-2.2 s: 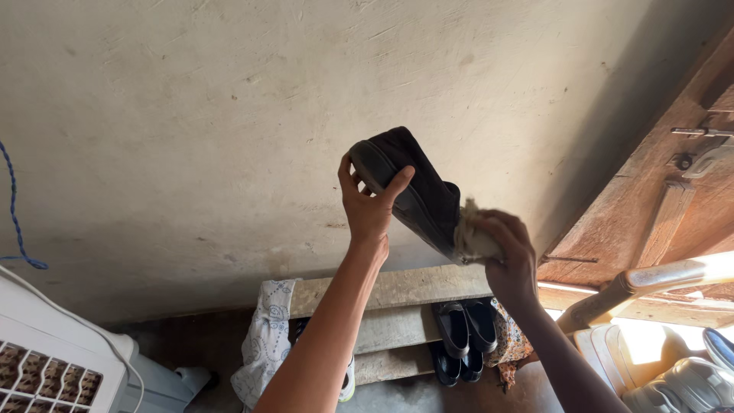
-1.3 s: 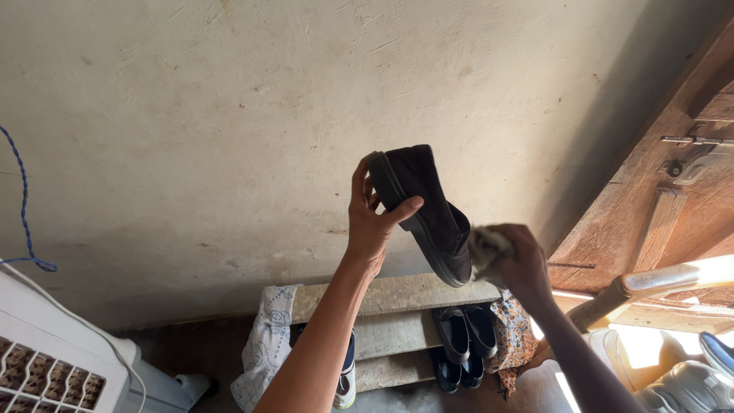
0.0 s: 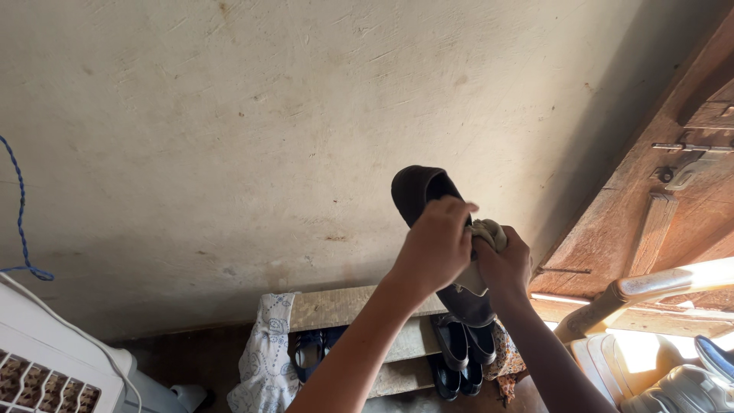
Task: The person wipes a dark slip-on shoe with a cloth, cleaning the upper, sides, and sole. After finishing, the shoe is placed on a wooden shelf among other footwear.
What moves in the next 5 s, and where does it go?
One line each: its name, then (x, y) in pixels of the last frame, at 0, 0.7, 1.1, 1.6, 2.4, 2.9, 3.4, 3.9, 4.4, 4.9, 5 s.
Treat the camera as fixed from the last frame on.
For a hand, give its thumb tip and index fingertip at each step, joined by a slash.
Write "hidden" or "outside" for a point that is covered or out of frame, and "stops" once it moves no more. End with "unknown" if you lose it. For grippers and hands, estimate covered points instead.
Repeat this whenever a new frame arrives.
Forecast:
dark slip-on shoe: (442, 243) (441, 257) (443, 264) (443, 270) (436, 231) (419, 216) (413, 206) (416, 211) (410, 215) (421, 223) (417, 221)
crumpled beige cloth: (482, 249) (475, 261) (482, 248) (500, 237) (464, 229) (453, 226) (464, 229) (456, 226) (453, 227) (460, 220) (468, 237)
left hand: (471, 230)/(475, 207) (437, 304)/(451, 253) (440, 300)/(443, 245) (441, 303)/(439, 243) (442, 270)/(437, 216) (428, 240)/(427, 208) (442, 236)/(425, 198) (434, 229)/(430, 198) (438, 238)/(421, 201) (443, 253)/(431, 214) (438, 253)/(428, 214)
right hand: (475, 240)/(485, 234) (474, 247)/(471, 234) (485, 237)/(486, 217) (500, 234)/(507, 210) (483, 256)/(463, 219) (482, 247)/(449, 224) (478, 251)/(457, 237) (488, 250)/(449, 239) (471, 249)/(448, 238) (480, 239)/(454, 222) (487, 253)/(463, 239)

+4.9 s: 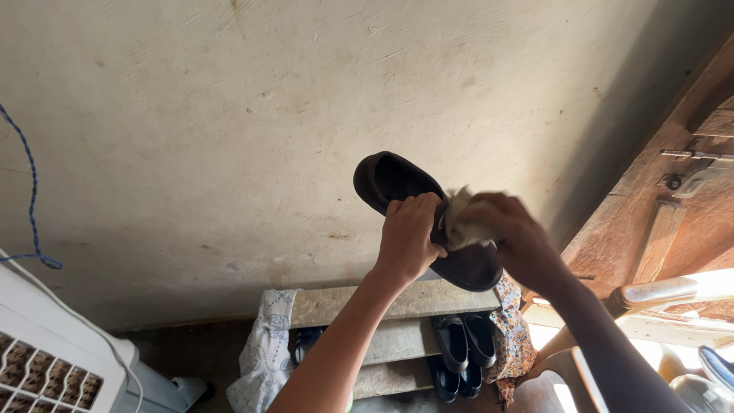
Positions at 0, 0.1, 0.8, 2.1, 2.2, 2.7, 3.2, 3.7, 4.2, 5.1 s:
dark slip-on shoe: (429, 221) (425, 220) (432, 229) (438, 221) (437, 220) (437, 217) (433, 216) (432, 219) (433, 223) (449, 235)
crumpled beige cloth: (468, 220) (475, 238) (488, 228) (490, 243) (495, 244) (498, 249) (498, 245) (496, 249) (501, 229) (503, 231)
left hand: (449, 253)/(439, 213) (444, 252)/(436, 213) (446, 260)/(442, 223) (430, 253)/(447, 231) (432, 255)/(445, 231) (434, 251)/(443, 229) (433, 251)/(440, 229) (436, 256)/(438, 234) (430, 260)/(439, 237) (431, 265)/(455, 258)
right hand: (487, 240)/(462, 222) (492, 254)/(469, 240) (512, 242)/(483, 217) (505, 254)/(482, 241) (518, 256)/(490, 240) (524, 262)/(491, 251) (525, 260)/(496, 242) (522, 263)/(494, 251) (528, 250)/(503, 228) (518, 249)/(502, 221)

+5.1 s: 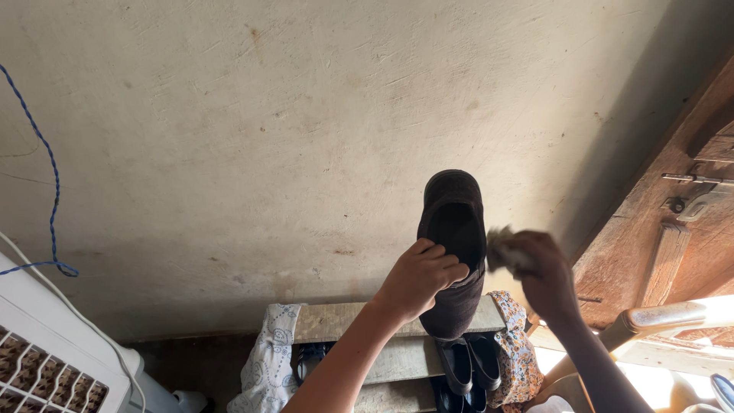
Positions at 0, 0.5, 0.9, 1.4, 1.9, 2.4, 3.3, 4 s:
dark slip-on shoe: (452, 255) (456, 257) (456, 257) (458, 266) (463, 288) (446, 274) (445, 268) (443, 252)
crumpled beige cloth: (505, 251) (508, 244) (505, 257) (511, 236) (520, 256) (502, 250) (468, 258) (506, 251)
left hand: (435, 284)/(458, 277) (434, 286)/(461, 279) (435, 284)/(456, 281) (446, 289)/(459, 291) (442, 276)/(453, 249) (450, 220)/(461, 232) (428, 210)/(462, 226) (425, 202)/(457, 232)
right hand: (520, 270)/(503, 242) (525, 260)/(502, 234) (516, 271)/(496, 251) (485, 246)/(509, 220) (497, 258)/(518, 246) (486, 247)/(505, 230) (475, 281)/(460, 259) (519, 278)/(505, 249)

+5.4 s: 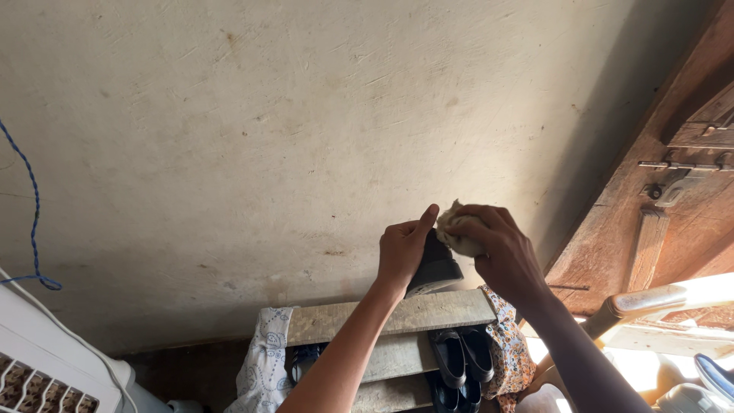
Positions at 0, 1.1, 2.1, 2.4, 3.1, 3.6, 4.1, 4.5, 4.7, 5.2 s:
dark slip-on shoe: (434, 259) (433, 247) (434, 241) (430, 240) (427, 240) (426, 250) (429, 252) (425, 252) stops
crumpled beige cloth: (461, 231) (469, 220) (472, 225) (480, 225) (480, 233) (475, 225) (478, 219) (480, 235) (467, 232) (468, 235)
left hand: (437, 209)/(431, 251) (443, 199)/(431, 232) (436, 196)/(427, 226) (430, 199)/(417, 226) (430, 206)/(411, 230) (442, 223)/(420, 243) (443, 224)/(417, 244) (438, 224)/(417, 243) (439, 223)/(417, 242) (434, 219)/(413, 241)
right hand: (474, 243)/(448, 224) (468, 243)/(462, 208) (470, 242)/(465, 212) (480, 241)/(482, 208) (485, 250)/(464, 223) (485, 240)/(458, 225) (490, 242)/(462, 217) (485, 252)/(461, 229) (473, 254)/(450, 233) (475, 263)/(453, 233)

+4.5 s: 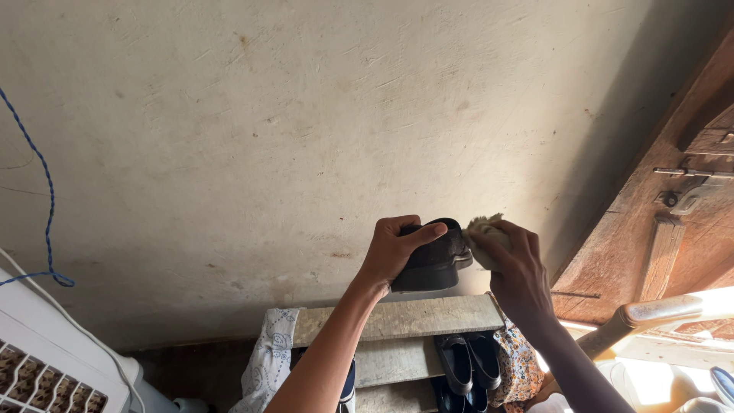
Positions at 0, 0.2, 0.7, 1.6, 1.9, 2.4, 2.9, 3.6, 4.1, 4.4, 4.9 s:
dark slip-on shoe: (430, 256) (428, 254) (428, 252) (432, 259) (441, 236) (433, 221) (416, 228) (424, 232) (417, 231) (410, 229) (411, 228)
crumpled beige cloth: (486, 240) (473, 237) (474, 240) (478, 274) (483, 267) (474, 261) (477, 246) (473, 231) (457, 229) (468, 269) (467, 272)
left hand: (443, 228)/(422, 247) (445, 227)/(422, 246) (439, 223)/(418, 245) (451, 241)/(434, 250) (410, 203)/(407, 191) (456, 235)/(393, 204) (425, 223)/(377, 210) (428, 220)/(384, 212) (424, 217)/(375, 211) stops
right hand: (492, 257)/(467, 233) (479, 259)/(456, 237) (481, 268)/(459, 238) (465, 278)/(465, 244) (463, 263)/(472, 239) (460, 255)/(473, 232) (462, 261)/(478, 224) (449, 246)/(482, 199) (456, 247)/(448, 225) (477, 277)/(460, 265) (474, 281)/(456, 266)

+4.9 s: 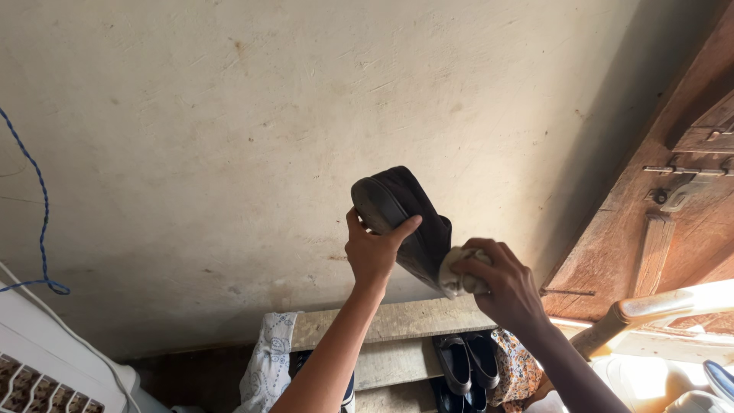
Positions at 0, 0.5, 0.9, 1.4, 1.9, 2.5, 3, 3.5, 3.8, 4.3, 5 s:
dark slip-on shoe: (407, 228) (404, 227) (411, 232) (402, 224) (400, 226) (402, 229) (413, 238) (418, 243) (417, 244) (433, 262) (443, 258)
crumpled beige cloth: (462, 271) (464, 271) (471, 276) (474, 277) (478, 275) (473, 261) (481, 241) (477, 254) (479, 263) (474, 267) (482, 249)
left hand: (418, 218)/(370, 206) (413, 219)/(365, 206) (422, 223)/(375, 205) (409, 215)/(364, 201) (397, 213)/(355, 204) (396, 214)/(352, 206) (410, 224)/(372, 205) (413, 226)/(380, 198) (411, 229)/(387, 199) (424, 239)/(411, 211) (400, 212)/(398, 204)
right hand: (469, 279)/(452, 265) (470, 279)/(455, 263) (475, 283)/(460, 267) (477, 285)/(462, 266) (483, 285)/(470, 260) (474, 272)/(464, 255) (479, 252)/(473, 228) (470, 273)/(469, 236) (485, 279)/(477, 248) (464, 295)/(442, 245) (461, 262)/(465, 234)

